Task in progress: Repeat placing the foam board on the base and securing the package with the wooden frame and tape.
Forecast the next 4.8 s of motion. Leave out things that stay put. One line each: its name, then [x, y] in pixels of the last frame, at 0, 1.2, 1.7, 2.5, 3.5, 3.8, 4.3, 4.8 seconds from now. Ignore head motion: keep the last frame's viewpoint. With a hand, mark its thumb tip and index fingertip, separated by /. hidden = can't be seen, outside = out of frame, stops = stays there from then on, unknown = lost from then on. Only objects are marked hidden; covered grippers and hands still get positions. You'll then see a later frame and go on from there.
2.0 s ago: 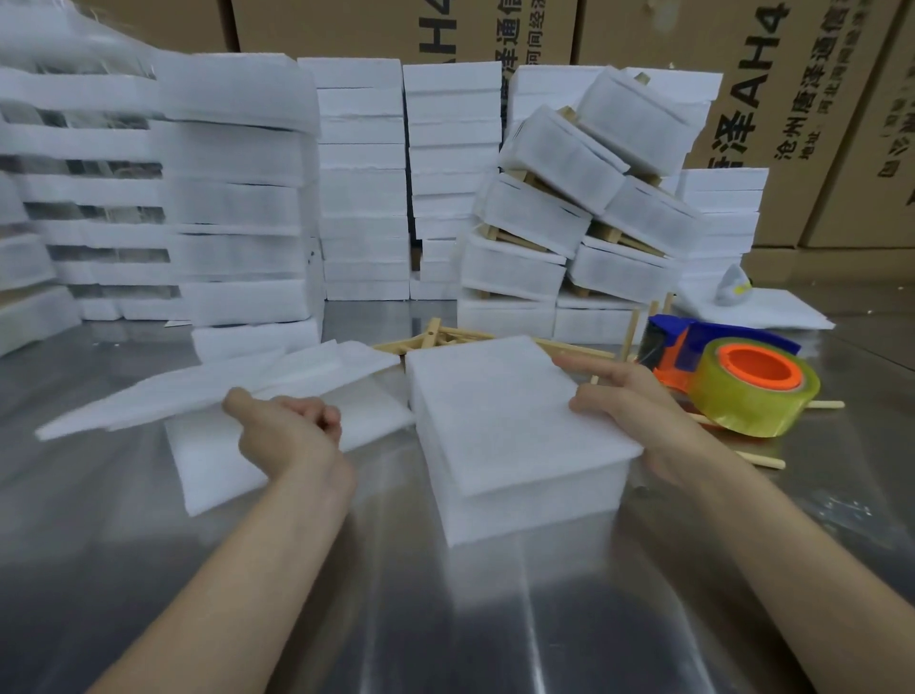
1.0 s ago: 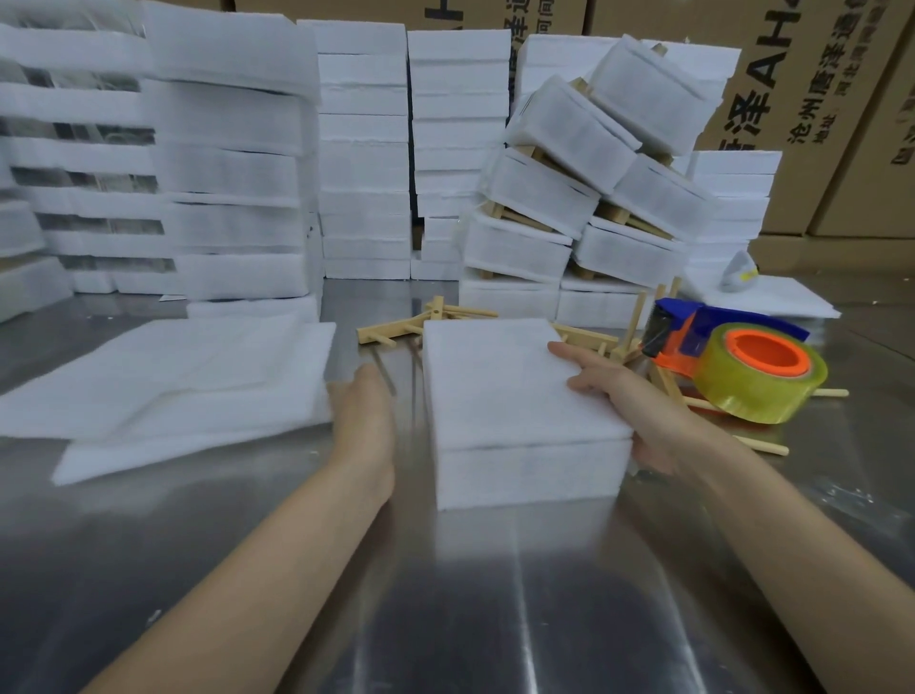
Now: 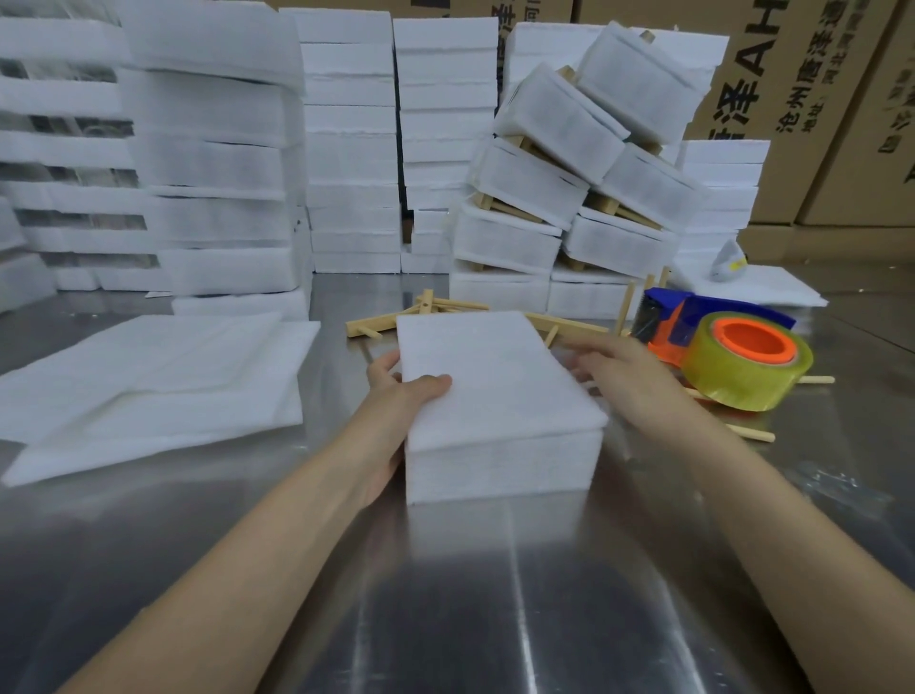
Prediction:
wooden three-peg frame: hidden [626, 320] [483, 358] stops
blue and orange tape dispenser: [726, 348] [726, 348] [726, 348] [726, 348] [655, 268] [611, 257] [563, 288] [587, 275]
left hand: [448, 373]/[409, 345] [447, 369]/[421, 344] [446, 367]/[429, 341] [439, 357]/[430, 337] [489, 374]/[451, 317] [404, 264]/[435, 276] [440, 301]/[466, 283] [429, 273]/[381, 208]
right hand: [581, 357]/[555, 338] [650, 280]/[639, 268] [475, 398]/[464, 350] [665, 302]/[656, 277] [673, 309]/[676, 293] [628, 318]/[675, 218] [590, 336]/[638, 220] [609, 280]/[675, 187]

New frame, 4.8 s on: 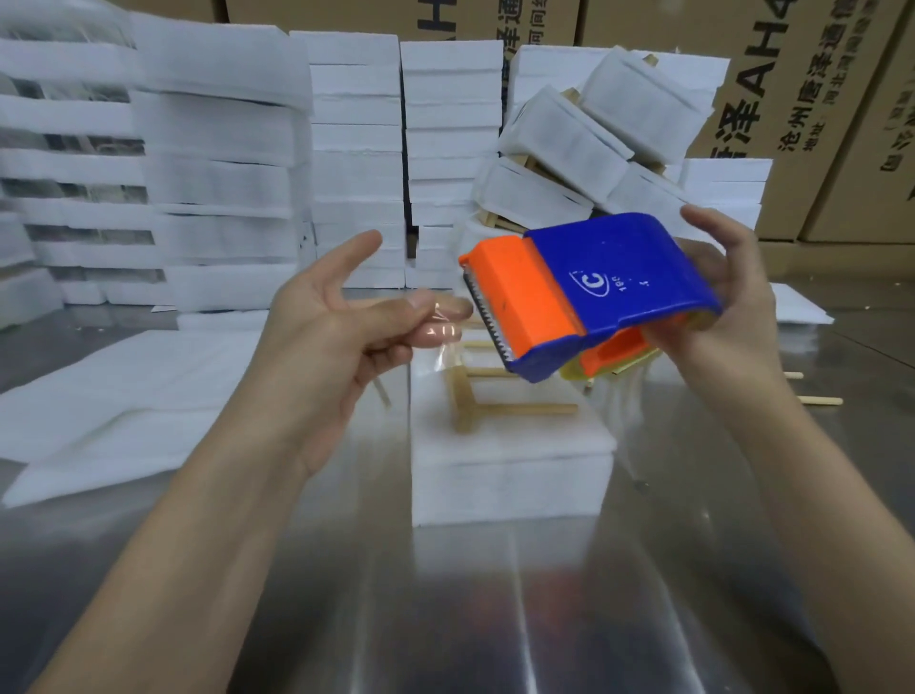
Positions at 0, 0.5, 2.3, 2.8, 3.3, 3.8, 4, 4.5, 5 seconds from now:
wooden three-peg frame: [483, 386] [483, 386] [483, 386] [483, 386] [506, 388] [501, 386] [494, 384] [473, 371] [473, 371]
blue and orange tape dispenser: [593, 298] [688, 299] hidden hidden [623, 354] [719, 356] [705, 371] [711, 366] [714, 367]
left hand: [436, 298]/[388, 230] [329, 272]/[310, 234] [382, 393]/[329, 329] [389, 396]/[396, 338] [510, 345]/[497, 346] [515, 350]/[498, 332] [507, 354]/[491, 320] [594, 342]/[570, 372] [592, 348]/[575, 376]
right hand: [615, 302]/[681, 212] [721, 296]/[709, 262] unknown

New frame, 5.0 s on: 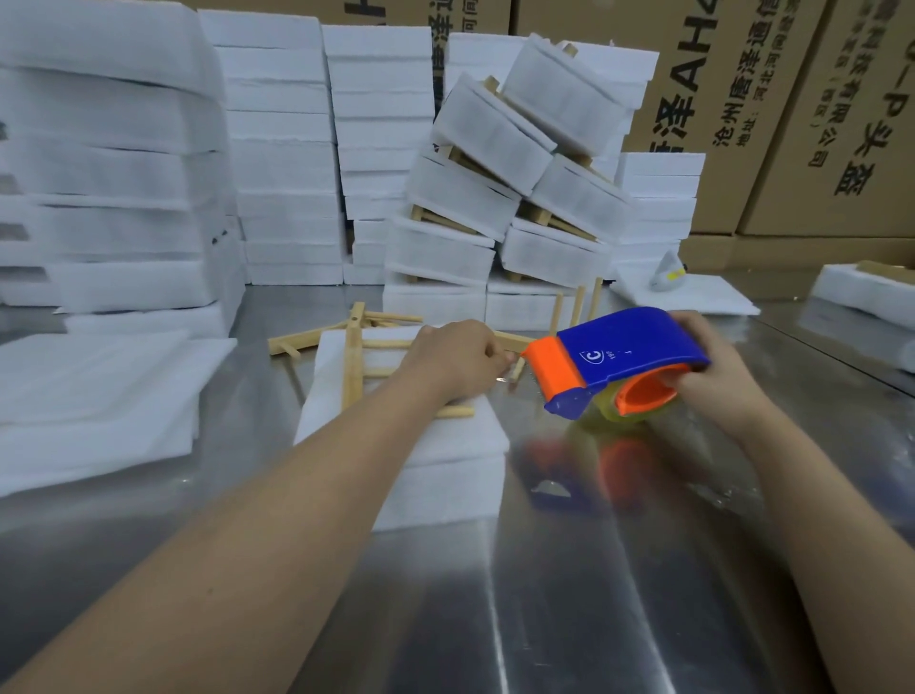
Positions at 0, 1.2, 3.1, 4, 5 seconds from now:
blue and orange tape dispenser: [618, 362] [595, 318] [633, 327] [658, 373] [658, 373]
left hand: [508, 345]/[493, 373] [509, 355]/[498, 351] [502, 368]/[498, 335] [497, 368]/[517, 298] [489, 373]/[513, 318]
right hand: [667, 375]/[648, 326] [611, 329]/[637, 267] [659, 346]/[685, 284] [533, 359]/[544, 336] [494, 426]/[488, 401]

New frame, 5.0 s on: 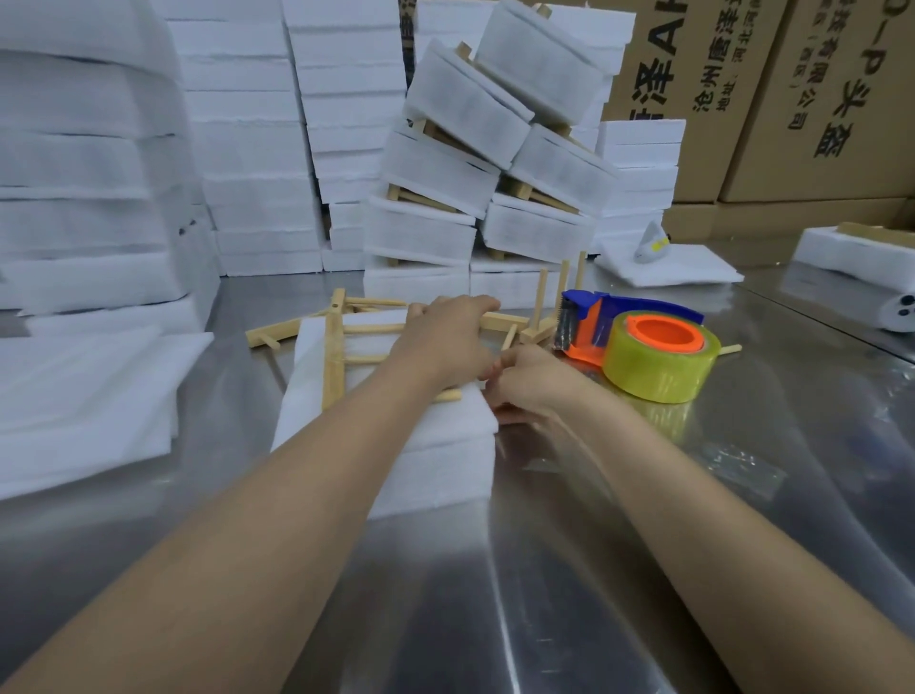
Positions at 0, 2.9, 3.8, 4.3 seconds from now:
white foam cover board: [375, 381] [253, 301] [325, 297] [289, 267]
white foam base block: [429, 477] [286, 348] [349, 338] [278, 309]
wooden three-peg frame: [357, 359] [234, 286] [320, 288] [291, 259]
tangled bunch of wooden frames: [335, 309] [363, 400] [381, 380] [367, 379]
left hand: [475, 353]/[497, 296] [167, 317]/[227, 306] [344, 353]/[267, 289] [250, 331]/[194, 305]
right hand: [483, 406]/[475, 382] [371, 387]/[348, 382] [378, 376]/[358, 381] [374, 376]/[354, 379]

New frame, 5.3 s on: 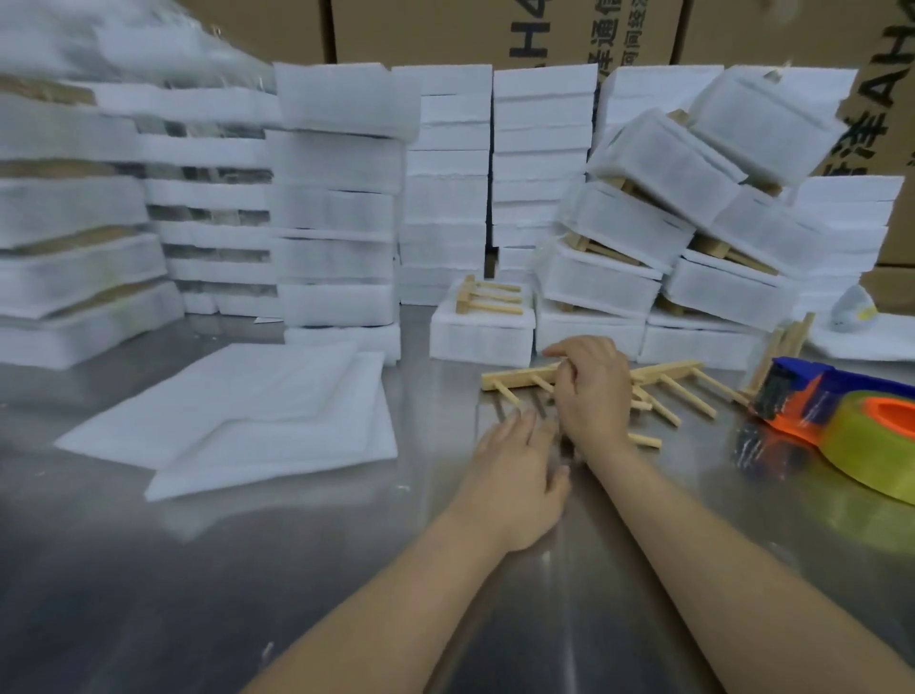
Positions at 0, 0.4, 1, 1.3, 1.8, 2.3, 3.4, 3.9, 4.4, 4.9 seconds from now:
foam base holding six glass cups: [346, 100] [346, 100] [377, 45] [569, 479] [561, 494] [572, 504] [587, 569] stops
white foam cover board: hidden hidden hidden hidden [304, 392] [307, 390] [485, 353] [557, 310] [565, 357] [555, 439]
tangled bunch of wooden frames: [572, 389] [640, 401] stops
left hand: [560, 454]/[548, 403] [554, 455]/[546, 439] [502, 408]/[513, 394] [421, 377]/[446, 378] [481, 397]/[484, 368] [334, 405]/[332, 394] [385, 291]/[413, 272] [377, 307]/[412, 296] [463, 357]/[469, 356] [511, 392]/[505, 385]
right hand: [568, 366]/[544, 356] [422, 241]/[393, 175] [390, 132]/[419, 50] [615, 627]/[599, 491] [668, 366]/[639, 369] [613, 406]/[594, 410] [624, 390]/[603, 376] [598, 389]/[641, 319] [655, 353]/[639, 354] [603, 419]/[651, 433]

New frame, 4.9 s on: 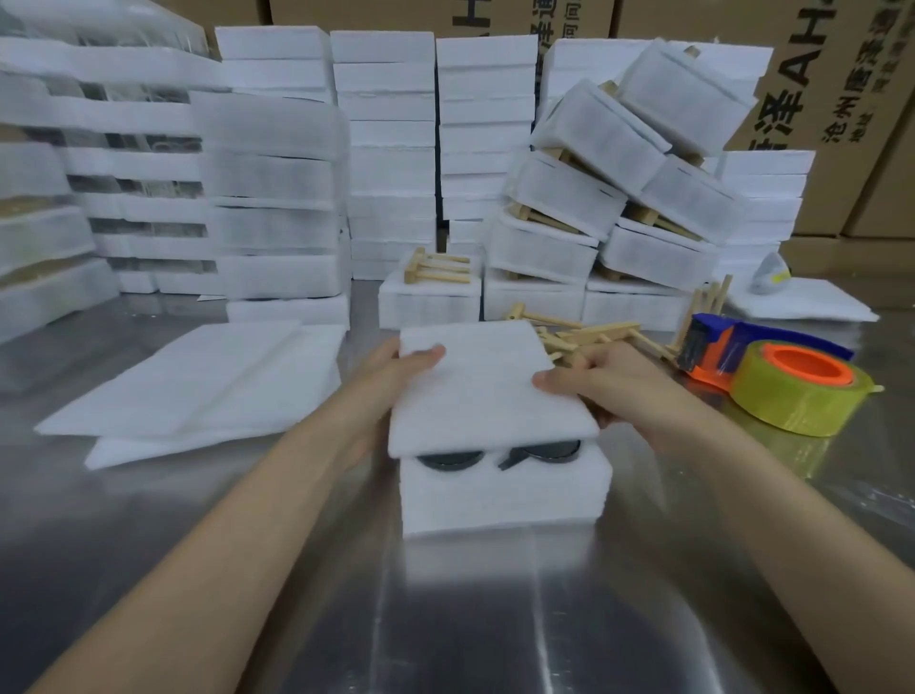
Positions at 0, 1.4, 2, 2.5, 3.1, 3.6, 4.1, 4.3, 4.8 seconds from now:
white foam cover board: [485, 388] [495, 401] [495, 402] [495, 402] [498, 407] stops
wooden three-peg frame: hidden [596, 345] [604, 342] [622, 328] [463, 378] [473, 384] stops
tangled bunch of wooden frames: [550, 333] [550, 333] [550, 333] [550, 333] [550, 333] [532, 326] [499, 308] [501, 309] [558, 290]
left hand: [447, 349]/[444, 345] [465, 374]/[423, 336] [462, 379]/[411, 338] [459, 383]/[426, 344] [409, 329]/[435, 347] [444, 333]/[416, 329] [442, 339]/[418, 334] stops
right hand: [533, 371]/[574, 381] [528, 404]/[528, 382] [583, 374]/[582, 390] [649, 330]/[655, 319] [533, 416]/[523, 407] [567, 382]/[546, 390] [528, 374]/[519, 366] [535, 361]/[515, 338] [620, 292]/[615, 288]

